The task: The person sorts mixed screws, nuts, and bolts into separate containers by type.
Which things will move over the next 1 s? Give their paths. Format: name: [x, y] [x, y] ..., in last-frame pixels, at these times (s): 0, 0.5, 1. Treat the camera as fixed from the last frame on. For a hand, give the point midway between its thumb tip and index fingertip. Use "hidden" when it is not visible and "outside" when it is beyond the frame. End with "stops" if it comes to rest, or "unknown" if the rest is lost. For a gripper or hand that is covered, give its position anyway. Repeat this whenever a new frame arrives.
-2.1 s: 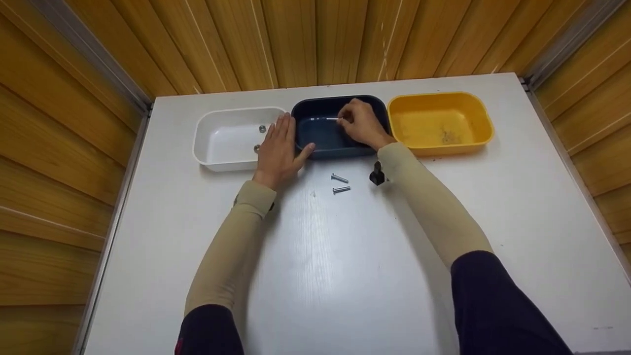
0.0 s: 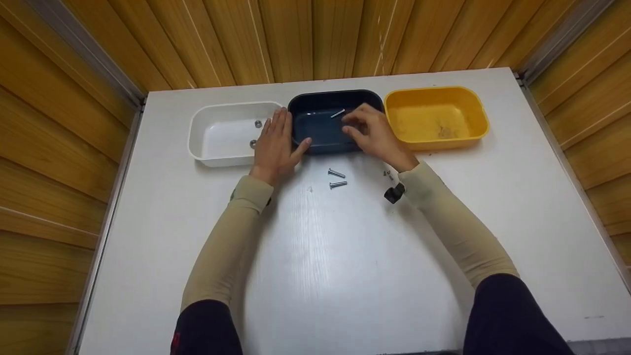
right hand: [348, 128] [347, 151] [346, 167]

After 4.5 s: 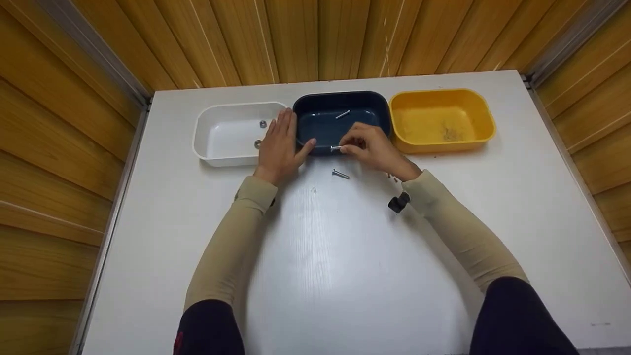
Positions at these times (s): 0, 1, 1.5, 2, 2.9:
silver bolt: [338, 148] [336, 122] [339, 118] [340, 117] [342, 123]
right hand: [346, 151] [344, 125] [348, 122] stops

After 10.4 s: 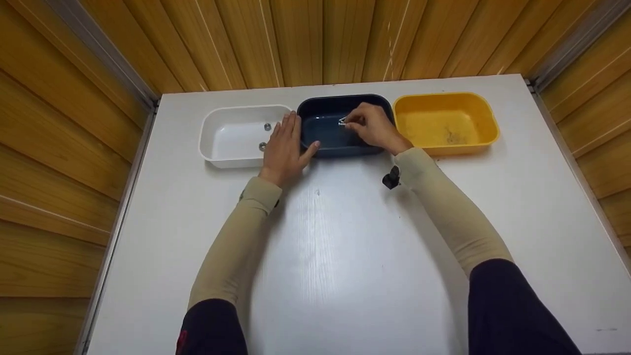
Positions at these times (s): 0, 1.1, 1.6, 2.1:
silver bolt: [345, 124] [350, 140] stops
right hand: [351, 128] [352, 123] [363, 121] [390, 121]

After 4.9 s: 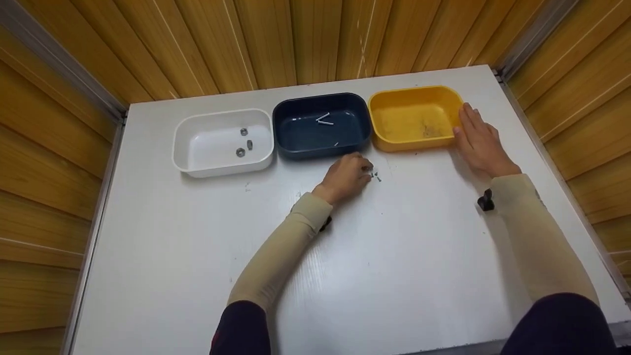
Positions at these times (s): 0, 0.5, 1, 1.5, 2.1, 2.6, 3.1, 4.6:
small dark screw: [371, 174] [373, 172] [374, 173] [373, 172] [373, 171] [378, 164] [386, 142] [407, 109]
left hand: [376, 176] [379, 176] [381, 178] [380, 179] [378, 179] [383, 166] [391, 146] [412, 112]

